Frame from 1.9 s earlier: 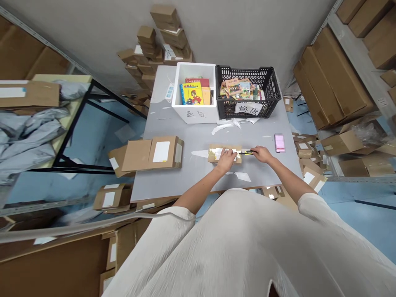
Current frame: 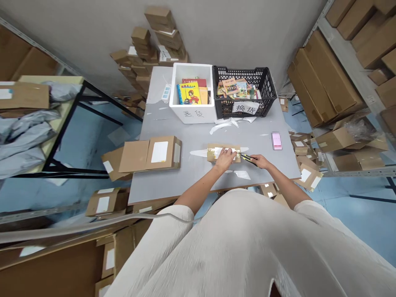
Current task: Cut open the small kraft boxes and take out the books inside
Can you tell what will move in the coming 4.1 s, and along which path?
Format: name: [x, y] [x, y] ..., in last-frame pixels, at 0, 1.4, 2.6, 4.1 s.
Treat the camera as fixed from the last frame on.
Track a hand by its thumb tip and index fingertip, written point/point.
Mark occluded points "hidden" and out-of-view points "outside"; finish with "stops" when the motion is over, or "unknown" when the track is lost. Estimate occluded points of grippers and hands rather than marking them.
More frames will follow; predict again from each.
small kraft box with white label: [223, 153] [224, 153] [227, 154] [232, 152]
black and yellow utility knife: [249, 158] [248, 156] [244, 148] [250, 141]
left hand: [230, 161]/[237, 154] [231, 152]/[235, 145] [218, 159]/[214, 149] [218, 150]/[215, 147]
right hand: [248, 159]/[247, 160] [250, 159]/[247, 153] [243, 153]/[244, 150] [247, 143]/[248, 143]

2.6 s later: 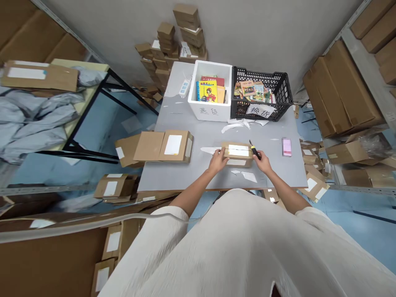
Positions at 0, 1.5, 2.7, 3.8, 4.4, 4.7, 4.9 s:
small kraft box with white label: [237, 154] [242, 152] [240, 146] stops
black and yellow utility knife: [254, 150] [261, 145] [244, 145] [245, 144] [267, 147] stops
left hand: [227, 158]/[224, 148] [229, 149]/[225, 147] [231, 162]/[235, 149] [230, 162]/[235, 150] [231, 159]/[235, 149] [241, 154]/[244, 146] [245, 153]/[246, 147]
right hand: [253, 155]/[254, 152] [259, 146]/[259, 146] [243, 146]/[241, 145] [245, 144]/[245, 146] [269, 148]/[268, 150] stops

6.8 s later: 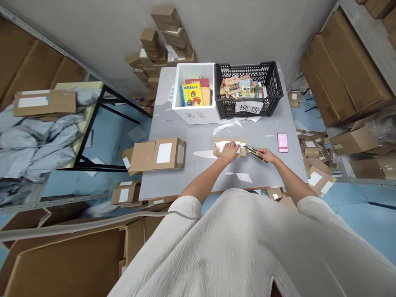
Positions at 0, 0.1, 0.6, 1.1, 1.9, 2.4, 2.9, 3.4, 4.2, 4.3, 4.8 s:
black and yellow utility knife: [255, 153] [254, 152] [256, 155] [258, 153] [256, 152] [255, 151] [264, 147] [239, 138] [246, 148] [248, 146] [247, 152]
left hand: [236, 156]/[239, 148] [236, 156]/[239, 148] [236, 155]/[239, 148] [236, 155]/[240, 148] [236, 150]/[241, 139] [235, 150]/[240, 138] [236, 150]/[239, 140] [227, 162]/[230, 154] [236, 155]/[233, 145] [238, 157]/[235, 145] [230, 161]/[235, 149]
right hand: [254, 153]/[253, 153] [253, 153]/[252, 153] [255, 155]/[253, 156] [257, 154]/[258, 155] [256, 156]/[254, 150] [256, 154]/[253, 149] [263, 150]/[264, 144] [239, 143]/[239, 139] [243, 151]/[246, 149] [246, 149]/[248, 147] [243, 150]/[246, 151]

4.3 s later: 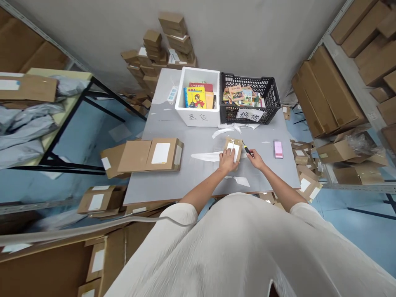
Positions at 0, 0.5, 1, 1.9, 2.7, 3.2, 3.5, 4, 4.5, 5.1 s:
black and yellow utility knife: [247, 150] [246, 156] [250, 157] [250, 160] [254, 160] [250, 162] [250, 162] [253, 161] [255, 159] [250, 158]
left hand: [238, 161]/[235, 149] [229, 165]/[235, 153] [233, 166]/[235, 159] [233, 166]/[236, 160] [234, 164]/[237, 152] [230, 157]/[235, 148] [232, 156]/[236, 148] [231, 156]/[235, 149] [232, 156]/[235, 149] [222, 167]/[217, 153]
right hand: [245, 153]/[247, 152] [243, 154]/[245, 155] [250, 156]/[250, 159] [251, 161]/[253, 164] [254, 160]/[254, 162] [252, 166]/[248, 160] [251, 165]/[248, 159] [253, 164]/[251, 158] [256, 163]/[255, 157] [248, 161]/[250, 159]

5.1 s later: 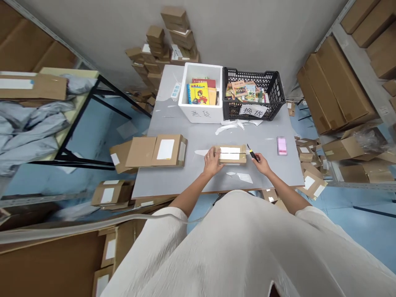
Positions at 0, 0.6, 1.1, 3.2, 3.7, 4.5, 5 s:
black and yellow utility knife: [253, 154] [254, 147] [267, 156] hidden [256, 160] stops
left hand: [225, 164]/[220, 150] [228, 152]/[223, 143] [228, 148]/[222, 143] [225, 152]/[224, 147] [227, 162]/[225, 147] [226, 163]/[226, 155] [227, 162]/[231, 156]
right hand: [251, 158]/[252, 155] [251, 149]/[252, 147] [262, 161]/[263, 160] [250, 151]/[249, 151] [249, 155]/[245, 149] [247, 139]/[247, 136] [239, 150]/[240, 143]

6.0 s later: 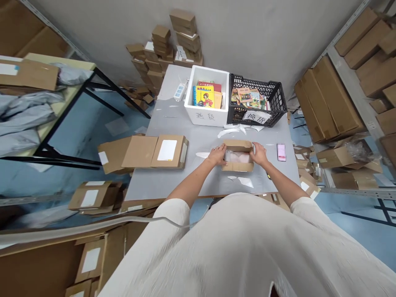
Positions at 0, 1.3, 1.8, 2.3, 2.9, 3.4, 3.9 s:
small book in pale plastic wrap: [237, 157] hidden [229, 156] [229, 155] [240, 150] [271, 142] [261, 157]

